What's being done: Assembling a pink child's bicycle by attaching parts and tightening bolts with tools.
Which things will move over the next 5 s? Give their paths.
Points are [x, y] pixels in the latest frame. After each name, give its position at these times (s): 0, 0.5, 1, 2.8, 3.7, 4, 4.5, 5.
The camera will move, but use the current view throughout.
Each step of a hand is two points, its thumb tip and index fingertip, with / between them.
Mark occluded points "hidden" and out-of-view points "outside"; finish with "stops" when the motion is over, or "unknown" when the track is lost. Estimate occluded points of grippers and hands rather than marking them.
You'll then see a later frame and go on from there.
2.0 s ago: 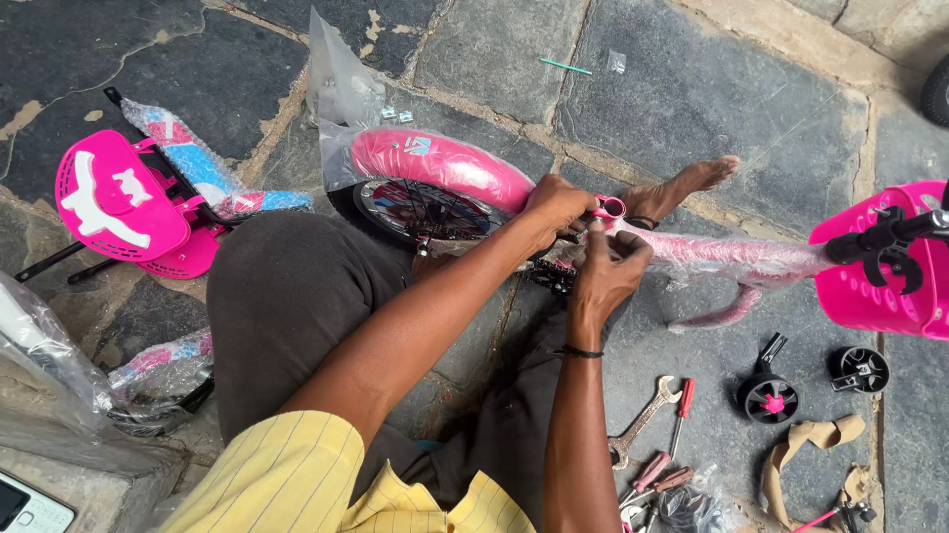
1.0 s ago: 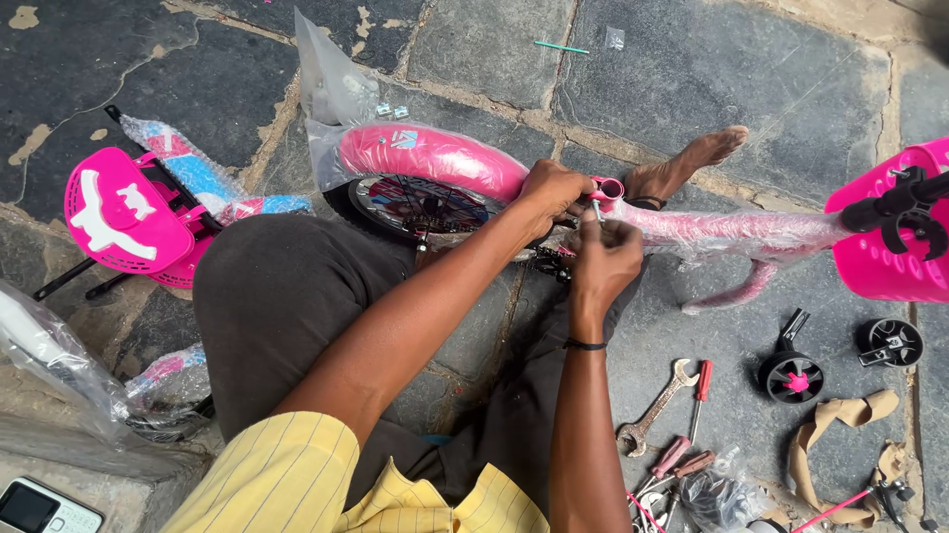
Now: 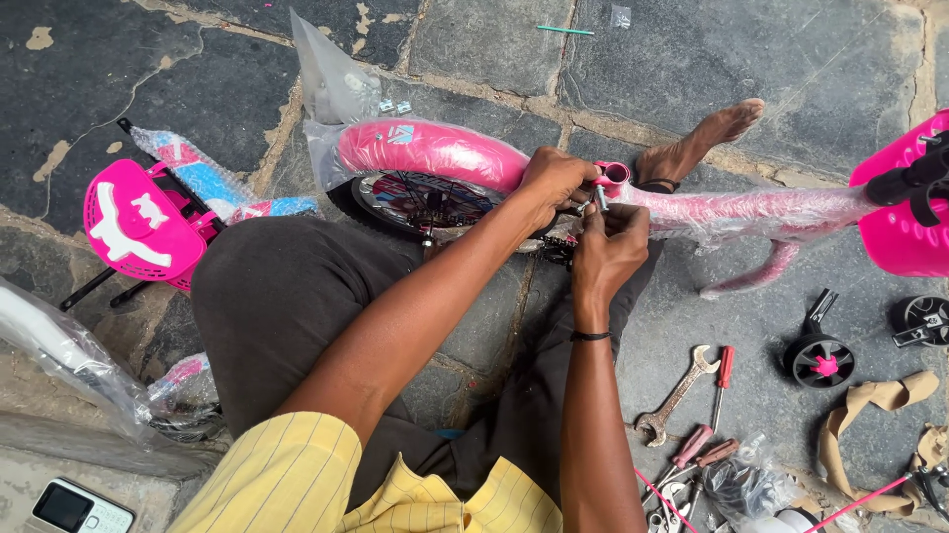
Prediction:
pink child's bicycle: [638, 204] [637, 207] [636, 203] [667, 259] [601, 210] [648, 232] [635, 224] [622, 220]
silver seat clamp bolt: [601, 197] [600, 196] [600, 193] hidden [666, 396] stops
small silver spanner: hidden hidden hidden [679, 503] [614, 458] hidden hidden hidden
left hand: [596, 170]/[595, 177] [599, 171]/[594, 183] [596, 166]/[591, 176] [674, 376]/[689, 358] [515, 226]/[519, 164] [532, 228]/[556, 182] [583, 264]/[581, 195] [553, 240]/[564, 234]
right hand: [596, 201]/[607, 216] [612, 193]/[591, 212] [614, 196]/[587, 209] [675, 428]/[686, 434] [569, 490]/[573, 483] [546, 504]/[550, 500] [658, 408]/[658, 407] [607, 259]/[589, 224]

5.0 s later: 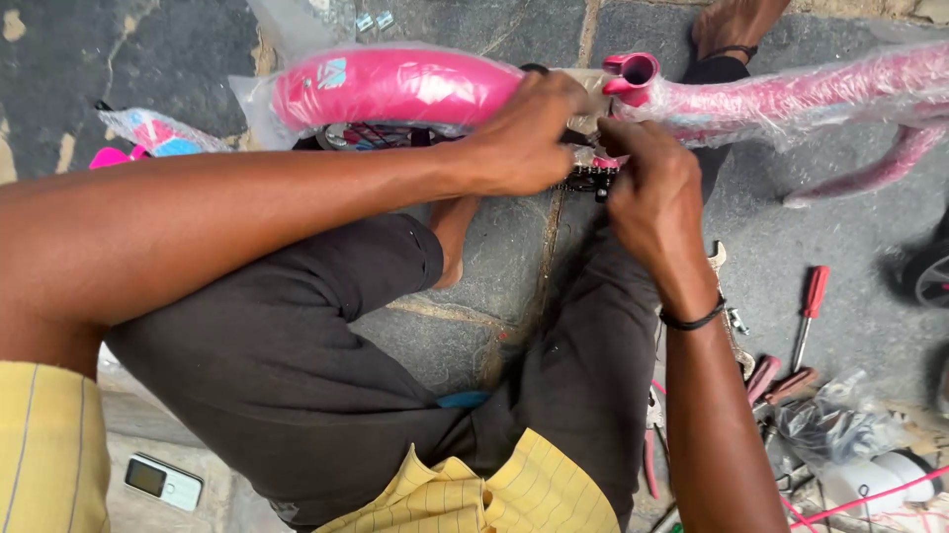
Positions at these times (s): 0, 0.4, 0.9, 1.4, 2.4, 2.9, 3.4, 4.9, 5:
pink child's bicycle: [660, 104] [643, 115] [682, 130] [644, 115] [668, 110] [651, 113] [650, 118] [644, 129] [645, 133]
left hand: [561, 148]/[578, 138] [554, 121]/[585, 92] [494, 124]/[464, 105] [486, 121]/[463, 90] [496, 123]/[467, 92] [492, 125]/[468, 91] [493, 129]/[468, 91] [454, 150]/[469, 86] [455, 163]/[467, 91]
right hand: [635, 164]/[606, 118] [605, 152]/[593, 140] [575, 124]/[595, 140] [605, 152]/[590, 131] [589, 133]/[610, 131] [594, 126]/[622, 143] [594, 120]/[626, 150] [545, 163]/[557, 182] [530, 164]/[541, 190]

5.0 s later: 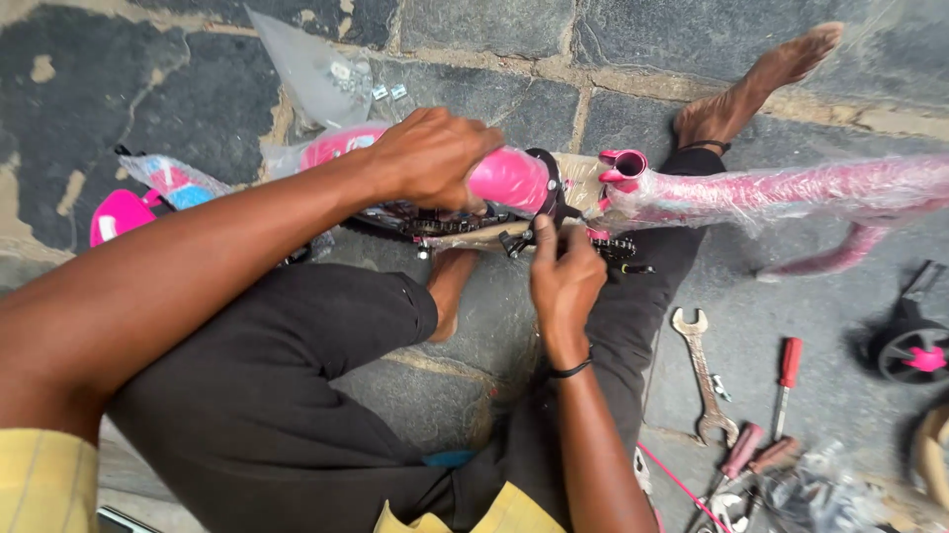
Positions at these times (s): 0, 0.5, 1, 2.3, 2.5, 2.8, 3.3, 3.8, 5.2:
left hand: [471, 213]/[485, 147] [483, 218]/[501, 142] [512, 217]/[515, 146] [516, 231]/[514, 142] [516, 212]/[553, 168] [520, 212]/[558, 174] [515, 213]/[553, 174] [511, 218]/[553, 174] [533, 227]/[556, 189]
right hand: [543, 217]/[551, 240] [555, 226]/[534, 247] [708, 162]/[712, 154] [699, 188]/[705, 184] [572, 211]/[571, 203] [571, 220]/[575, 197] [600, 234]/[602, 216] [619, 238]/[622, 229] [575, 222]/[577, 203]

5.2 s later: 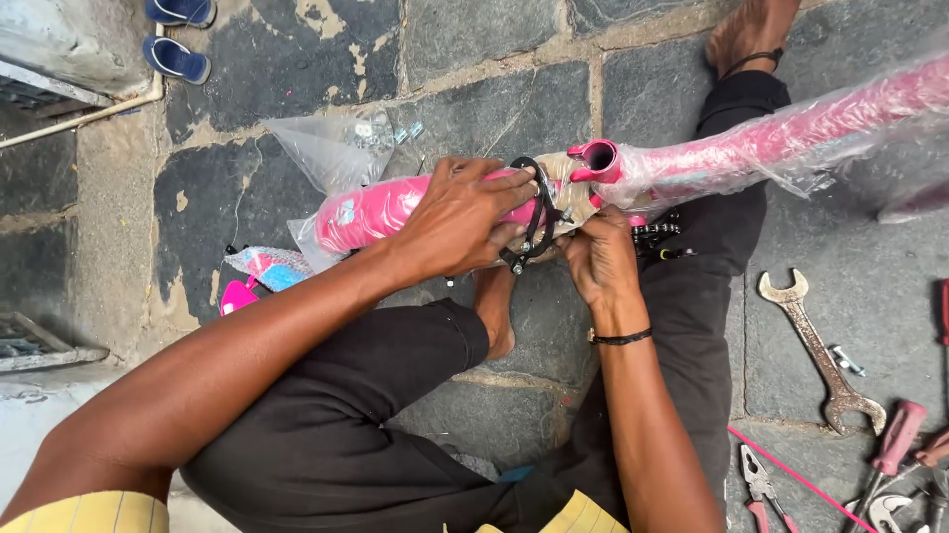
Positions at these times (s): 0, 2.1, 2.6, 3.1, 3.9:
pink child's bicycle: [629, 175] hidden hidden [689, 226] [641, 205]
right hand: [576, 211]/[572, 191] [771, 431]/[773, 429] [780, 466]/[777, 457] [765, 440]/[762, 427] [667, 331]/[656, 330]

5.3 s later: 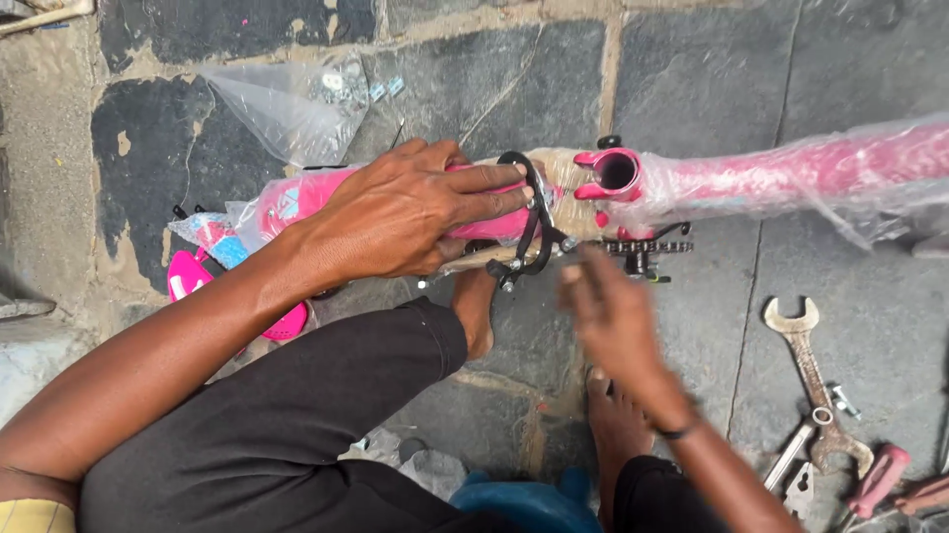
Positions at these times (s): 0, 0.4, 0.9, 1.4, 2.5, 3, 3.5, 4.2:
pink child's bicycle: [647, 188] [646, 186] [642, 188] [647, 184] [638, 190] [628, 186] [635, 195] [647, 192]
small silver spanner: hidden [607, 237] [603, 251] [568, 246] [717, 401] stops
left hand: [460, 249]/[519, 195] [452, 250]/[516, 194] [457, 248]/[520, 183] [449, 249]/[518, 193] [472, 251]/[511, 182] [470, 250]/[511, 182] [472, 252]/[513, 187] [480, 249]/[526, 195]
right hand: [569, 274]/[577, 254] [620, 253]/[621, 229] [605, 274]/[612, 250] [560, 274]/[569, 274] [601, 286]/[595, 265] [588, 239]/[582, 207] [560, 229]/[556, 240] [572, 231]/[577, 189]

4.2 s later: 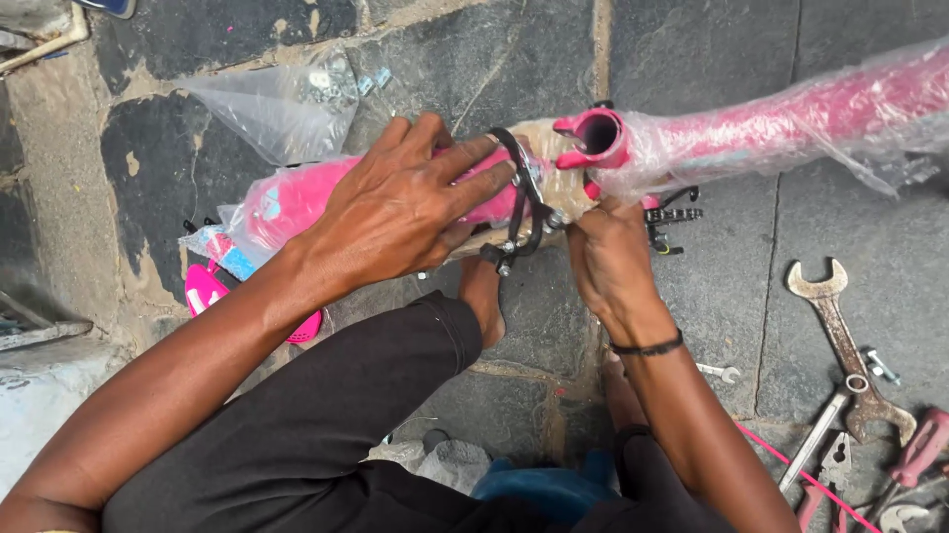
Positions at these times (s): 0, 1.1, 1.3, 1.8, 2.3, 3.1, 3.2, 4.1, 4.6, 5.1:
left hand: [462, 232]/[503, 170] [443, 248]/[520, 184] [449, 248]/[516, 183] [455, 248]/[514, 184] [451, 247]/[517, 186] [444, 243]/[514, 184] [444, 248]/[514, 187] [444, 246]/[513, 187] [444, 249]/[512, 189] [451, 252]/[513, 190]
right hand: [560, 202]/[562, 157] [571, 209]/[569, 206] [574, 211]/[571, 192] [572, 200]/[567, 175] [572, 196]/[555, 190] [577, 213]/[567, 200] [569, 202]/[560, 190] [567, 207]/[560, 194] [580, 207]/[567, 195] [572, 201]/[568, 179]

